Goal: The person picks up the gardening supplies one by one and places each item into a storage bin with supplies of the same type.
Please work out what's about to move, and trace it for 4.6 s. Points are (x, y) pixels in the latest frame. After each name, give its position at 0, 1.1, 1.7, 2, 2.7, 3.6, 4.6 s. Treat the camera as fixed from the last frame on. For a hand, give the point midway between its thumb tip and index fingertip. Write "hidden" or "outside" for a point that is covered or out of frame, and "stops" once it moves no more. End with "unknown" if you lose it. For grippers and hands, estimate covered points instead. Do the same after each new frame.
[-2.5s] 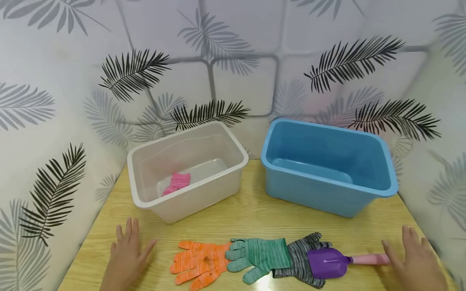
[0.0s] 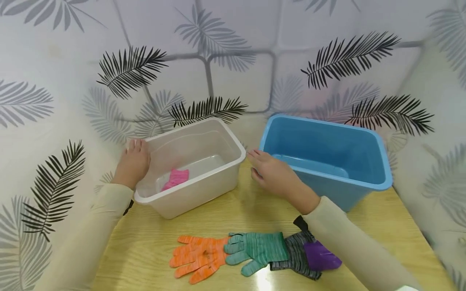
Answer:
white plastic storage bin: (189, 167) (189, 167) (189, 167) (190, 167) (194, 171) (197, 180) (197, 185)
left hand: (154, 146) (152, 147) (154, 147) (157, 147) (162, 148) (169, 153) (171, 155)
right hand: (249, 160) (234, 163) (238, 163) (239, 165) (240, 178) (242, 197) (243, 209)

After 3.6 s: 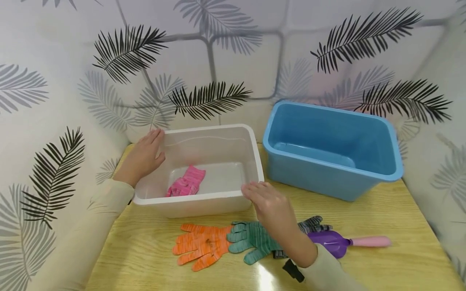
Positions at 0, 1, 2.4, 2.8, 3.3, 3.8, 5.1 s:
left hand: (170, 142) (172, 145) (172, 143) (215, 163) (274, 191) (312, 176) (308, 168)
right hand: (246, 188) (247, 201) (328, 184) (359, 169) (377, 153) (375, 144) (373, 131)

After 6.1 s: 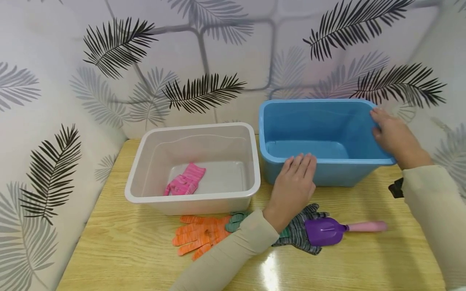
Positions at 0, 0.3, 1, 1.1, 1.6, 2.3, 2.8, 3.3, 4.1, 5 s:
blue plastic storage bin: (325, 141) (325, 143) (328, 149) (327, 150) (326, 155) stops
left hand: (308, 167) (310, 170) (315, 183) (315, 184) (316, 190) (315, 193) (315, 192) (315, 191) (304, 183) (163, 142)
right hand: (363, 119) (362, 120) (363, 126) (363, 127) (362, 131) (362, 133) (362, 134) (362, 134) (364, 129) (297, 184)

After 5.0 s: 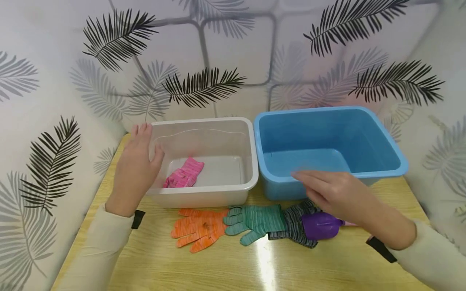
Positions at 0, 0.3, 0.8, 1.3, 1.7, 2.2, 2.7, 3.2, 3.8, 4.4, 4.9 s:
green gardening glove: (256, 221) (256, 221) (256, 221) (248, 212) (244, 214) (242, 216) (241, 218) (238, 220) (231, 219) (223, 218) (222, 211)
left hand: (163, 135) (152, 145) (150, 145) (153, 147) stops
right hand: (296, 178) (284, 208) (277, 208) (271, 203) (270, 203) (269, 205) (267, 206) (267, 209) (264, 211) (262, 213) (266, 211)

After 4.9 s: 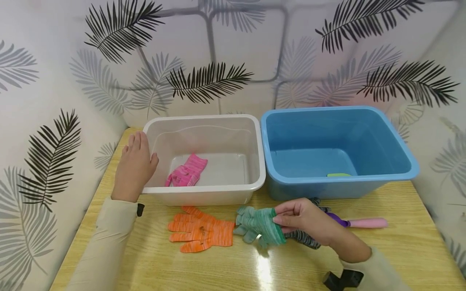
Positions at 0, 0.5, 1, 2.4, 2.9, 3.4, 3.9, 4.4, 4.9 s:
green gardening glove: (260, 225) (268, 216) (277, 201) (221, 124) (211, 126) (193, 132) (193, 142) stops
right hand: (273, 211) (279, 203) (290, 182) (239, 109) (222, 114) (206, 122) (202, 129) stops

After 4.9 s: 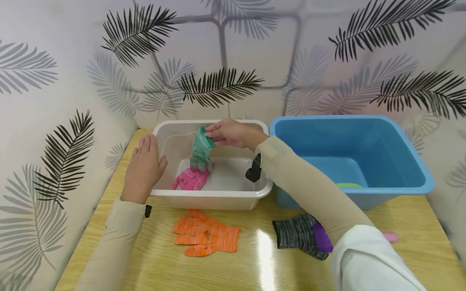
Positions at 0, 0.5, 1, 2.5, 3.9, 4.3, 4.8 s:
green gardening glove: (202, 150) (202, 151) (199, 154) (217, 168) stops
right hand: (208, 135) (207, 137) (209, 139) (216, 124) (190, 155) (207, 209) (226, 222)

